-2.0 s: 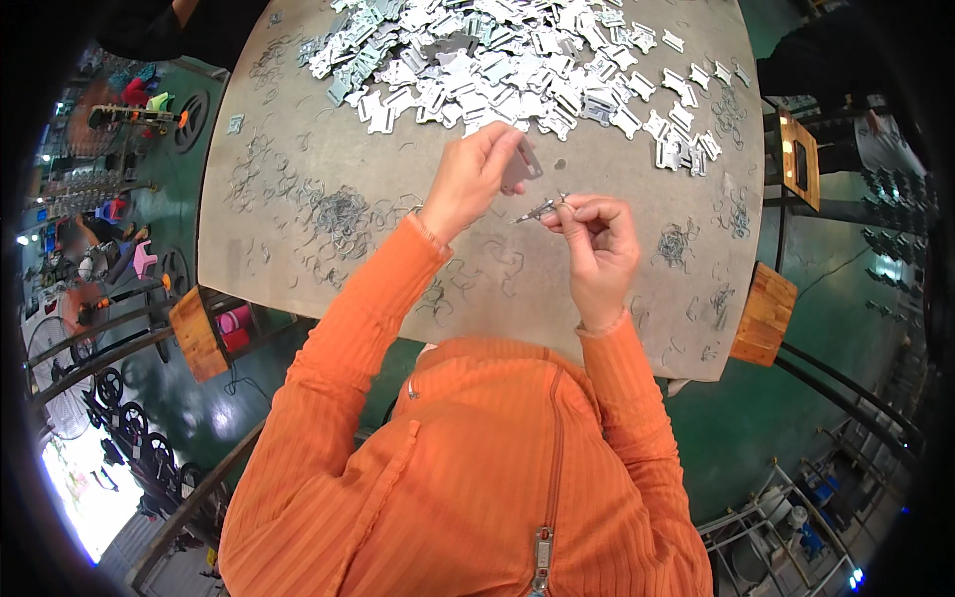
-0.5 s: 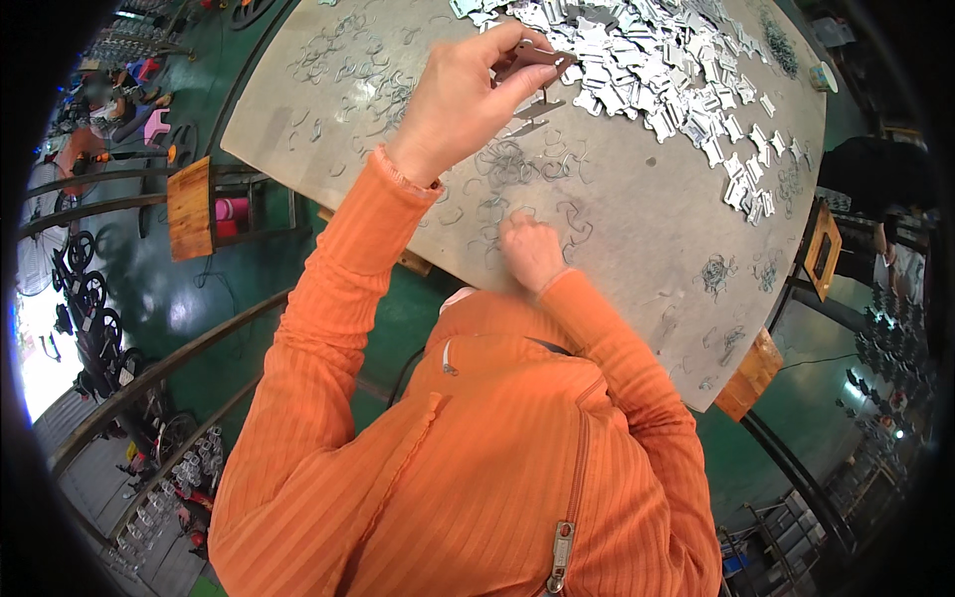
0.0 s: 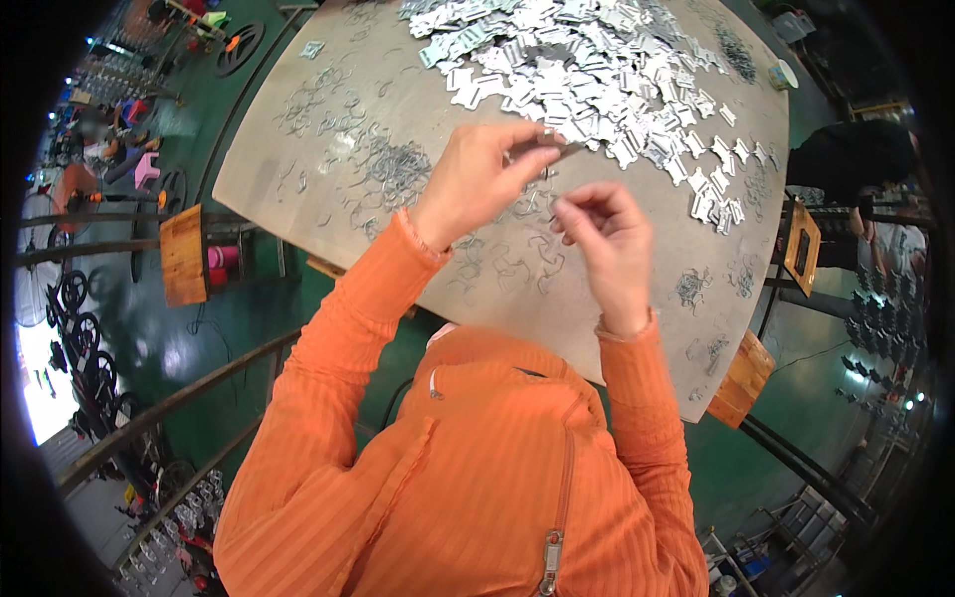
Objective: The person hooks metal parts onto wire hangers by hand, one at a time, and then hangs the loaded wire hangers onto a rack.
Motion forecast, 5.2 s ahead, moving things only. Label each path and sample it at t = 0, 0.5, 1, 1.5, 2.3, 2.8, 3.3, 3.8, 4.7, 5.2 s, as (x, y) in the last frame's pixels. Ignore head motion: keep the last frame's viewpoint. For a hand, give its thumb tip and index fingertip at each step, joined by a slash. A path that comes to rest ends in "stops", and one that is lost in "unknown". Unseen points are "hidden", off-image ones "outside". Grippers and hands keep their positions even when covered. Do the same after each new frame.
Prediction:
chain of metal plates on wire hooks: (537, 167) (621, 176) (654, 175) (655, 186) (630, 198) (600, 168) (568, 137) (634, 114) (672, 130) (683, 143)
slotted metal plate: (545, 143) (611, 175) (651, 174) (664, 189) hidden hidden hidden hidden hidden hidden
slotted metal plate: hidden hidden hidden hidden (654, 147) (647, 115) (620, 88) (624, 112) (704, 125) (698, 136)
small curved wire hook: (555, 204) (647, 168) (667, 168) (687, 197) (648, 183) hidden hidden hidden hidden hidden
left hand: (547, 155)/(556, 141) (600, 177)/(625, 164) (622, 185)/(647, 158) (572, 143)/(557, 126) (641, 144)/(664, 124) (629, 118)/(645, 103) (616, 83)/(620, 68) (620, 123)/(619, 106) (555, 136)/(546, 113) (672, 68)/(664, 62)
right hand: (557, 213)/(565, 200) (654, 179)/(663, 179) (668, 183)/(685, 193) (681, 210)/(709, 208) (645, 201)/(663, 191) (491, 235)/(491, 232) (453, 221)/(456, 219) (669, 110)/(662, 121) (740, 136)/(744, 136) (718, 143)/(724, 147)

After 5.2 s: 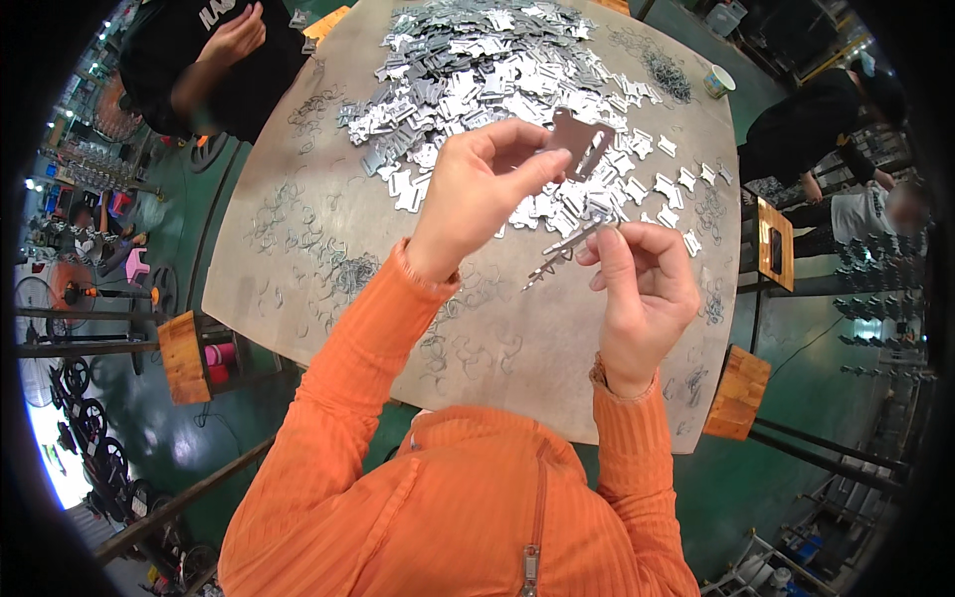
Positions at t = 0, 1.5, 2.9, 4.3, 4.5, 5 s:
chain of metal plates on wire hooks: (567, 249) (469, 245) (605, 186) (594, 250) (554, 269) (511, 269)
slotted metal plate: (579, 145) (509, 139) (607, 181) (633, 192) (599, 202) (541, 228)
slotted metal plate: hidden hidden hidden (666, 54) (656, 63) (599, 127)
left hand: (556, 160)/(552, 150) (497, 154)/(509, 146) (582, 205)/(584, 178) (676, 77)/(655, 37) (674, 88)/(650, 40) unknown
right hand: (604, 236)/(613, 237) (427, 342)/(425, 339) (682, 158)/(700, 161) (682, 176)/(722, 186) (652, 167)/(687, 171) (438, 348)/(438, 345)

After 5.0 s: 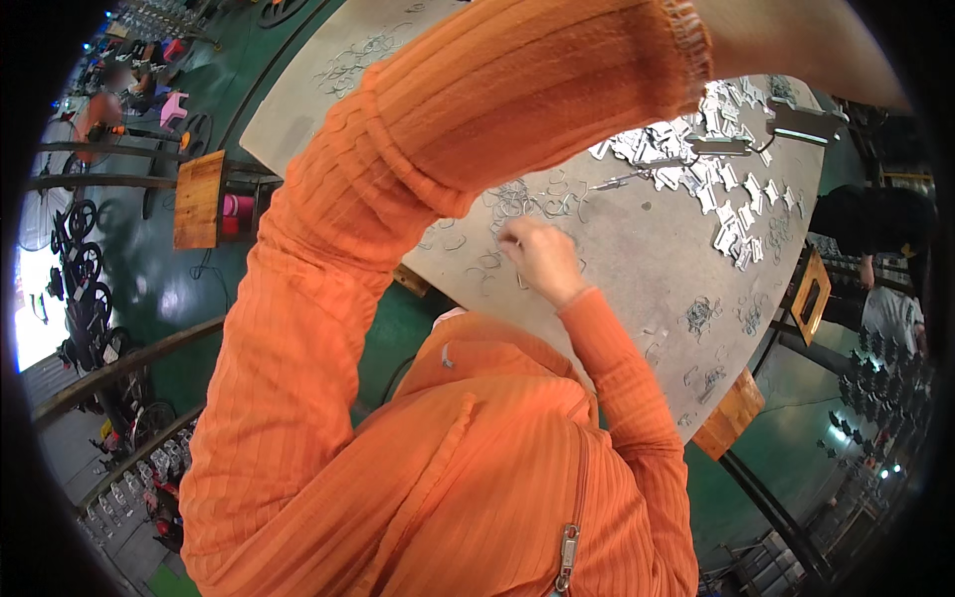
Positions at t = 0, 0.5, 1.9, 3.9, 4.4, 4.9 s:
chain of metal plates on wire hooks: (734, 154) (688, 141) (839, 183) hidden hidden (161, 349)
slotted metal plate: (762, 136) (708, 132) hidden hidden hidden hidden
slotted metal plate: (847, 91) (798, 102) hidden hidden hidden hidden

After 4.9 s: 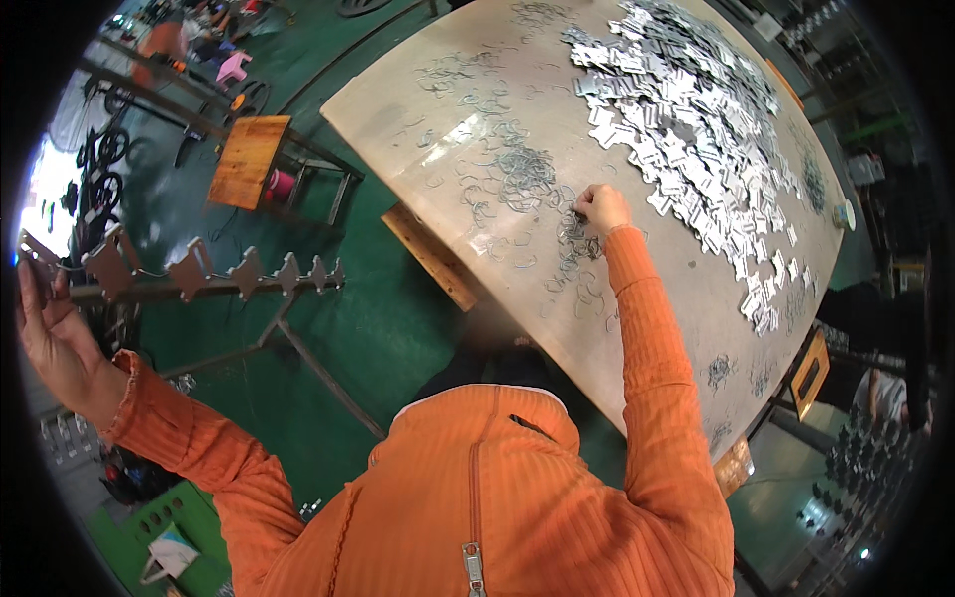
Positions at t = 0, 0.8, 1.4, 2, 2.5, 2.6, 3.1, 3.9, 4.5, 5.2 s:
chain of metal plates on wire hooks: (194, 272) (322, 542) outside outside outside outside outside hidden hidden hidden
right hand: (579, 201)/(582, 200) (256, 522)/(231, 492) outside outside unknown

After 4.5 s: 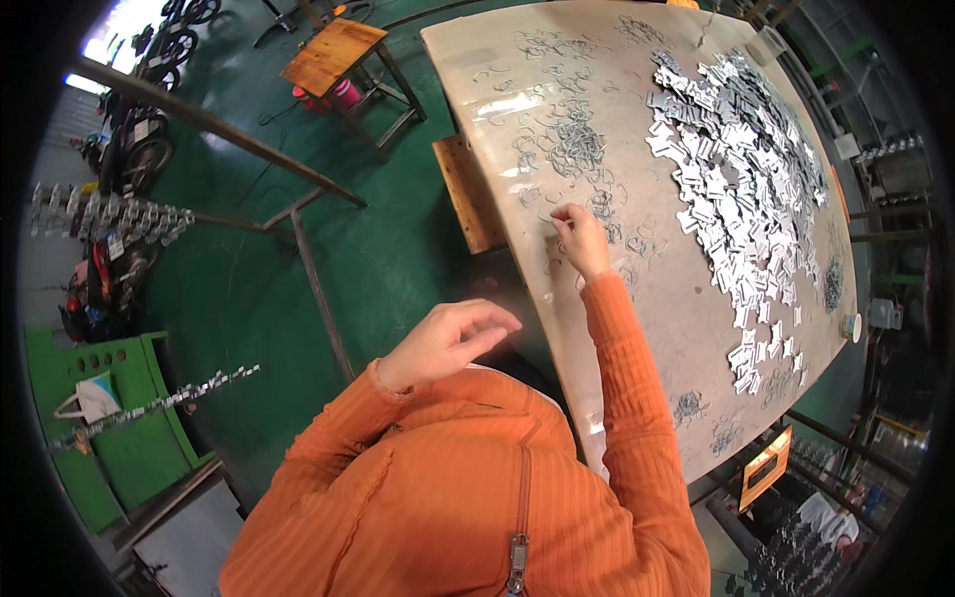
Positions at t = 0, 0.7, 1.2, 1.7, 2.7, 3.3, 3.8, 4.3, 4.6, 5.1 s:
slotted metal plate: hidden hidden hidden (680, 172) (629, 181) hidden hidden hidden hidden hidden
left hand: (498, 334)/(511, 327) (560, 165)/(564, 164) (682, 195)/(698, 171) (676, 179)/(681, 172) (624, 189)/(629, 177) unknown
right hand: (555, 221)/(557, 217) (600, 263)/(598, 259) (637, 311)/(634, 312) (634, 265)/(634, 267) (646, 196)/(643, 195) (598, 205)/(603, 208) (583, 188)/(589, 188) (590, 188)/(595, 187) (593, 185)/(599, 184) (586, 187)/(588, 188)

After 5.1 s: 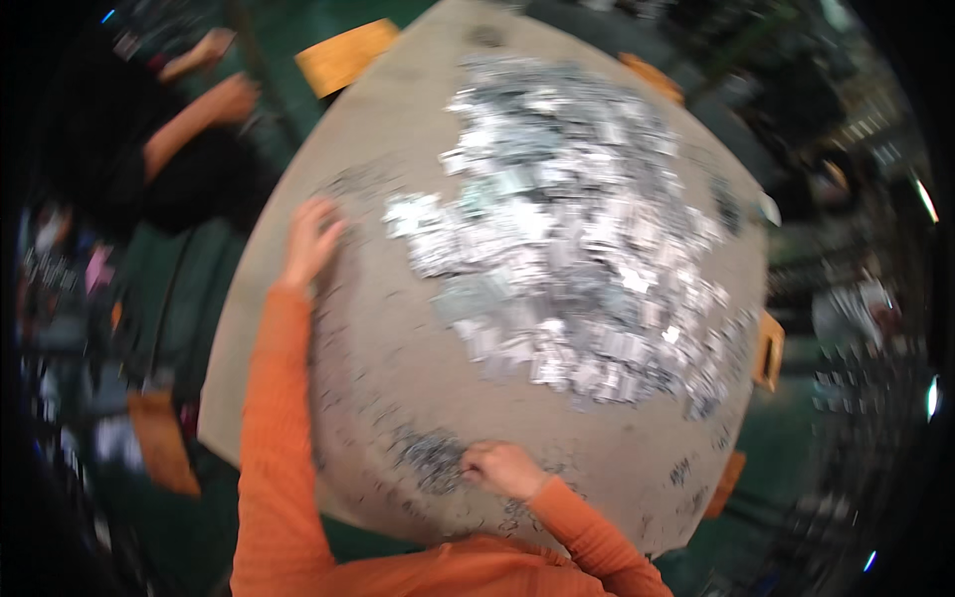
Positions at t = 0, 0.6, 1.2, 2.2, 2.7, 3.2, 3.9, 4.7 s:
slotted metal plate: hidden hidden hidden (372, 178) (297, 341) (328, 317) (394, 268) (443, 237)
left hand: (349, 224)/(343, 213) (426, 299)/(434, 292) (422, 242)/(414, 227) (369, 175)/(378, 172) (300, 337)/(291, 321) unknown
right hand: (475, 472)/(478, 468) (488, 437)/(487, 417) (507, 347)/(505, 341) (474, 309)/(475, 306) (492, 414)/(489, 408) (493, 445)/(487, 438) (523, 351)/(512, 318) (499, 286)/(464, 245)

